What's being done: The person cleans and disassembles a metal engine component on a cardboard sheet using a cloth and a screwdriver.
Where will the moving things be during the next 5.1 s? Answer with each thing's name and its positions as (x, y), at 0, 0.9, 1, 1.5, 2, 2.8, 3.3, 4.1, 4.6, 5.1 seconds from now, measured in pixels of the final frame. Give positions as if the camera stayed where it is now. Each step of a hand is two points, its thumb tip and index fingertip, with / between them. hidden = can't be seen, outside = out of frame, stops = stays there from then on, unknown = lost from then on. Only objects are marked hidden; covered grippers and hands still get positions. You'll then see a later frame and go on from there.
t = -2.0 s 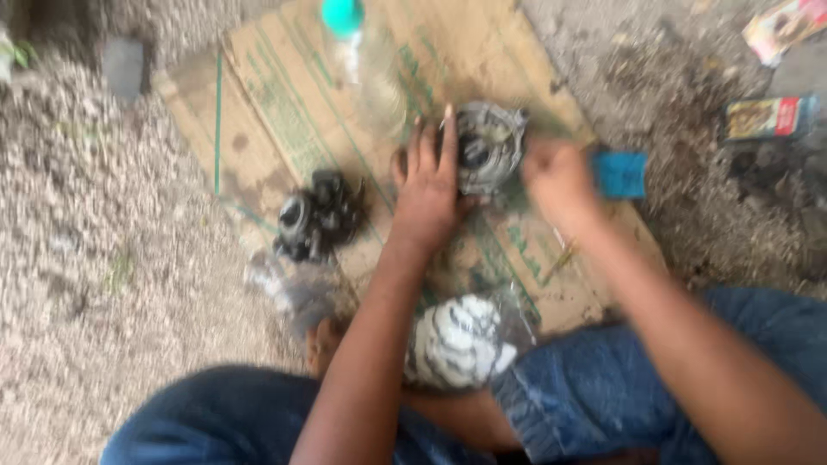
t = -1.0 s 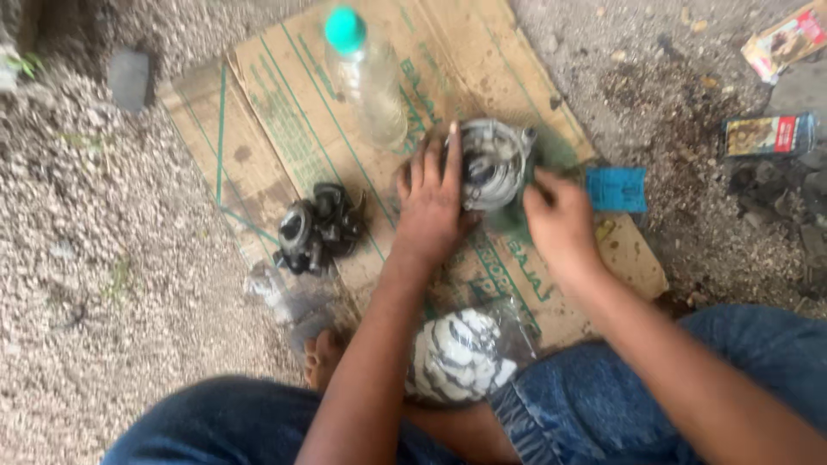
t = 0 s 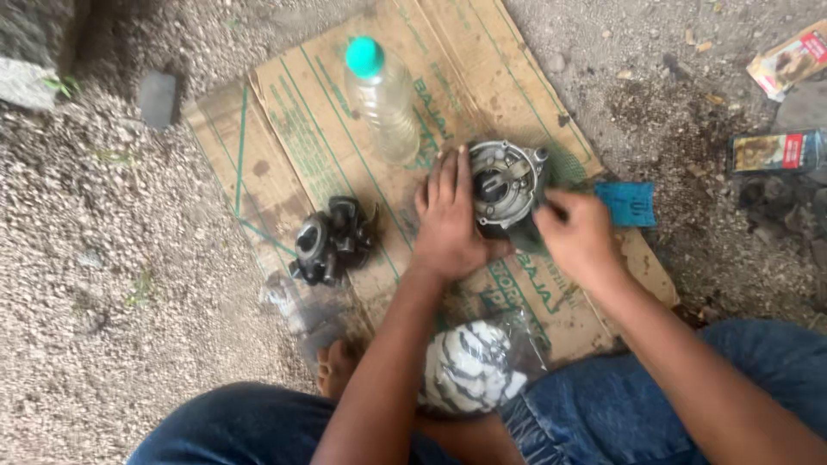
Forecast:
round silver metal engine component: (501, 185) (489, 191) (488, 187) (489, 173) (488, 171) (493, 172) (494, 177) (502, 179) (503, 177) (487, 179)
dark green cloth: (536, 220) (497, 150) (498, 149) (484, 159) hidden hidden (481, 197) (501, 190) (525, 271) (494, 125)
left hand: (514, 251)/(458, 144) (518, 237)/(446, 141) (520, 235)/(448, 140) (519, 232)/(453, 138) (489, 215)/(440, 138) (493, 207)/(444, 141) (487, 205)/(438, 138) (511, 222)/(450, 141) (509, 222)/(458, 138) (511, 222)/(450, 139)
right hand: (550, 210)/(550, 198) (511, 175)/(499, 161) (504, 175)/(496, 160) (484, 186)/(492, 173) (476, 207)/(479, 207) (483, 212)/(484, 208) (502, 226)/(501, 216) (521, 237)/(528, 234) (509, 218)/(509, 212) (484, 151)/(490, 145)

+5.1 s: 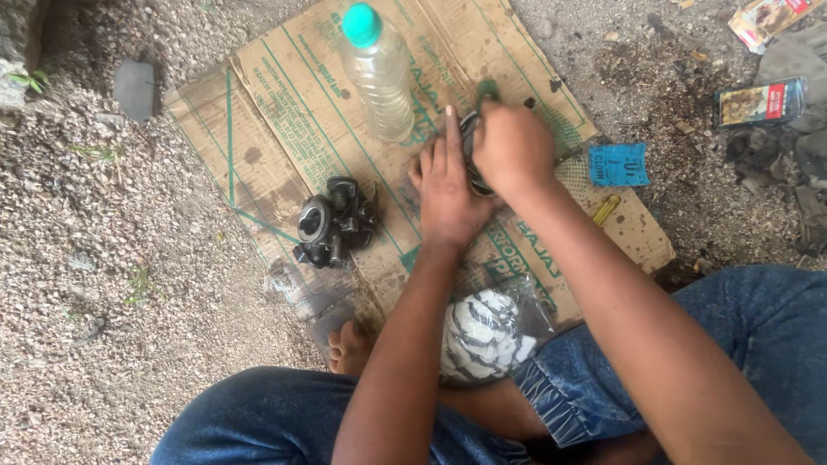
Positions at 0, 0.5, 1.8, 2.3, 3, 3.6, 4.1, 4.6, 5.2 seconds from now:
round silver metal engine component: (481, 150) (497, 145) (499, 151) (514, 153) (500, 161) (481, 163) (495, 162) (486, 153) (523, 121)
dark green cloth: (486, 96) (495, 168) (600, 259) (615, 257) (591, 226) (551, 137) (542, 139) (512, 163) (708, 51)
sandpaper piece, blue on one side and maroon on the other: (618, 164) (618, 164) (618, 164) (618, 164) (602, 172) (579, 128) stops
left hand: (505, 192)/(444, 111) (504, 186)/(437, 108) (525, 200)/(450, 116) (460, 139)/(512, 156) (465, 137)/(482, 156) (464, 134)/(480, 158) (461, 135)/(476, 155) (460, 139)/(472, 154) (499, 116)/(518, 142)
right hand: (476, 123)/(481, 117) (520, 200)/(511, 184) (579, 231)/(568, 227) (613, 176)/(601, 147) (587, 246)/(584, 208) (496, 158)/(501, 148) (542, 152)/(558, 150) (482, 244)/(474, 239) (693, 98)/(705, 98)

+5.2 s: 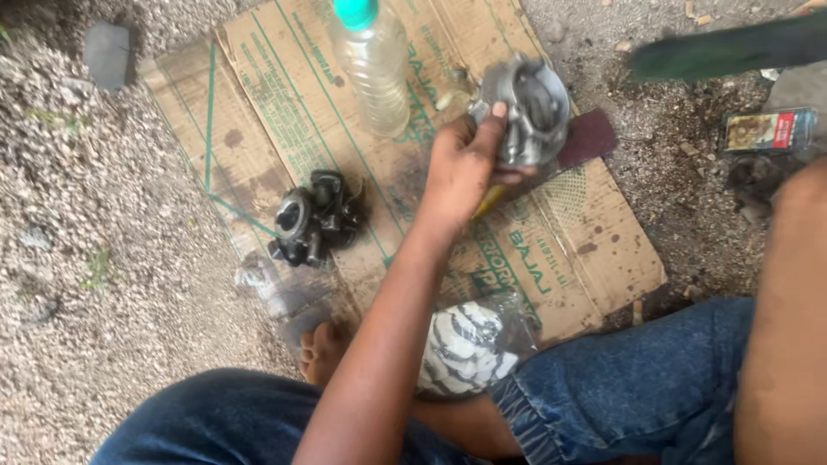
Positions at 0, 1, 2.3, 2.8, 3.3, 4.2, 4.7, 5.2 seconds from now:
round silver metal engine component: (522, 114) (495, 105) (504, 118) (498, 116) (527, 119) (516, 107) (503, 92) (476, 90)
dark green cloth: (730, 49) (552, 95) (557, 208) (557, 208) (560, 153) stops
small yellow screwdriver: (488, 200) (488, 200) (488, 200) (488, 200) (488, 200) hidden hidden (538, 174)
left hand: (496, 106)/(515, 136) (499, 109)/(512, 144) (504, 136)/(488, 141) (489, 131)/(492, 132) (483, 115)/(509, 126) (489, 103)/(484, 116) (486, 101)/(485, 116) (466, 104)/(466, 101)
right hand: (708, 101)/(720, 101) (543, 151)/(542, 134) (580, 189)/(592, 179) (559, 192)/(572, 180) (601, 132)/(600, 124) (510, 192)/(499, 173) (506, 197)/(508, 170) (547, 205)/(550, 175)

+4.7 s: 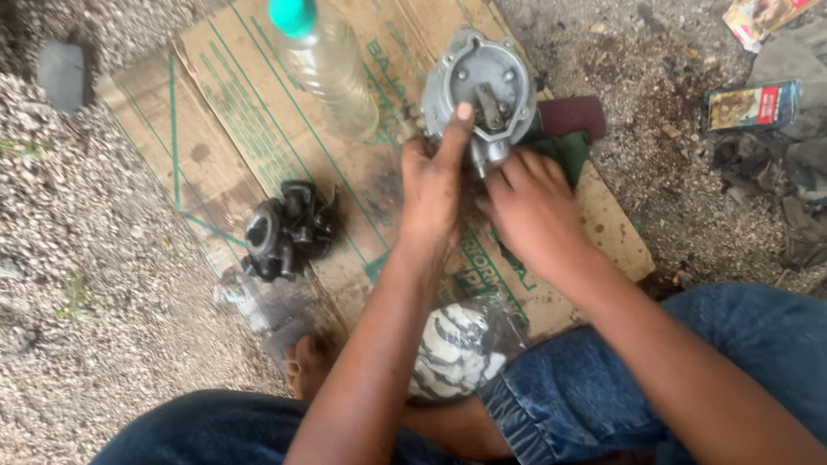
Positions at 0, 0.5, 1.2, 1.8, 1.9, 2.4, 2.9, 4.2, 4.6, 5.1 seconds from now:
round silver metal engine component: (481, 96) (450, 96) (433, 109) (436, 111) (437, 117) (439, 108) (431, 107) (422, 102) (429, 104) (438, 104)
small yellow screwdriver: hidden (516, 192) (472, 171) (479, 168) (476, 164) (480, 156) (536, 124) (488, 150) (494, 151) (673, 61)
left hand: (461, 108)/(465, 121) (439, 114)/(442, 108) (427, 112)/(432, 114) (426, 123)/(437, 123) (424, 124)/(436, 125) (417, 118)/(436, 117) (414, 115)/(427, 114) (429, 119)/(449, 125) (439, 123)/(457, 138) (446, 122)/(450, 119)
right hand: (493, 203)/(494, 176) (533, 214)/(534, 181) (506, 213)/(491, 179) (500, 207)/(493, 181) (496, 201)/(489, 180) (501, 186)/(492, 168) (553, 148)/(557, 124) (500, 186)/(502, 162) (504, 187)/(505, 161) (686, 69)/(656, 70)

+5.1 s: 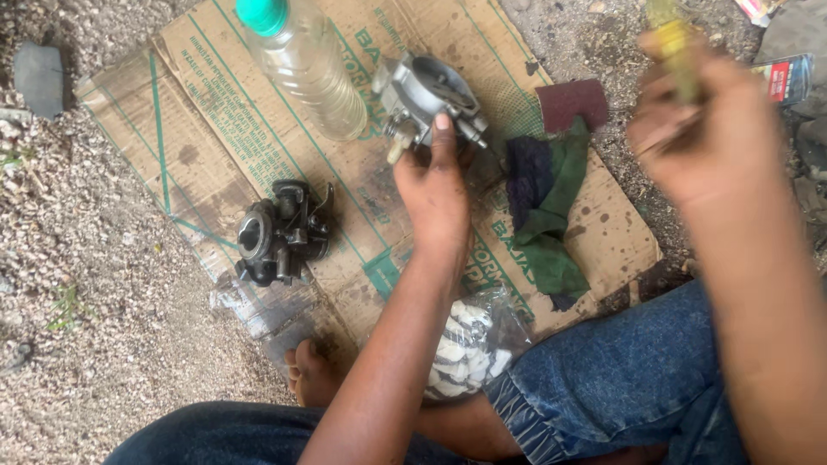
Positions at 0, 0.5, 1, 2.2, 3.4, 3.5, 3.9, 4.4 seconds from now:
small yellow screwdriver: (675, 45) (525, 139) (516, 153) (498, 139) stops
right hand: (688, 52)/(656, 54) (555, 145)/(540, 127) (520, 170)/(516, 143) (514, 166)/(508, 150) (523, 170)/(517, 150) stops

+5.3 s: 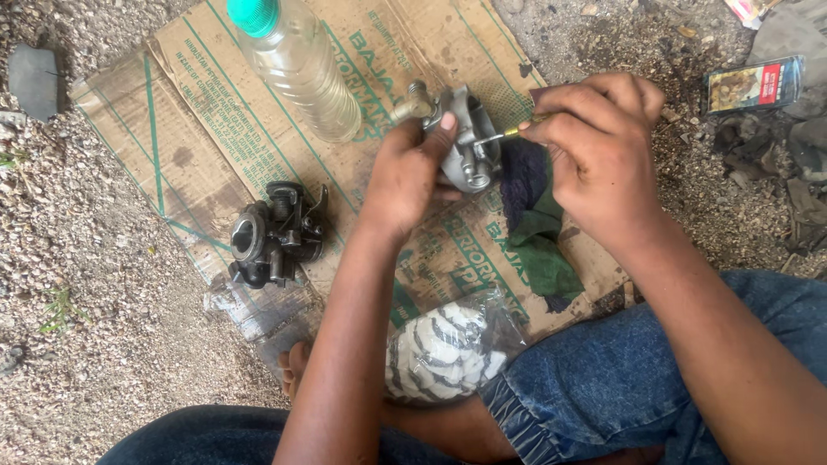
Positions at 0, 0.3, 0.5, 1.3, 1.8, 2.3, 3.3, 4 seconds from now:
round silver metal engine component: (460, 137) (464, 142) (461, 142) (454, 109) (463, 99) (460, 96) (463, 106) (462, 102)
small yellow screwdriver: (517, 129) (511, 136) (511, 134) (516, 132) (587, 89) (655, 49) hidden (576, 100)
left hand: (451, 113)/(455, 139) (462, 115)/(459, 142) (465, 117)/(455, 149) (458, 114)/(454, 141) (466, 122)/(475, 136) (465, 121)/(471, 140) (467, 123)/(475, 141) (451, 116)/(468, 126)
right hand: (560, 132)/(532, 142) (550, 137)/(525, 145) (548, 143)/(524, 144) (546, 150)/(528, 141) (585, 124)/(590, 101) (649, 78)/(671, 25) (639, 54)/(635, 95) (585, 116)/(570, 78)

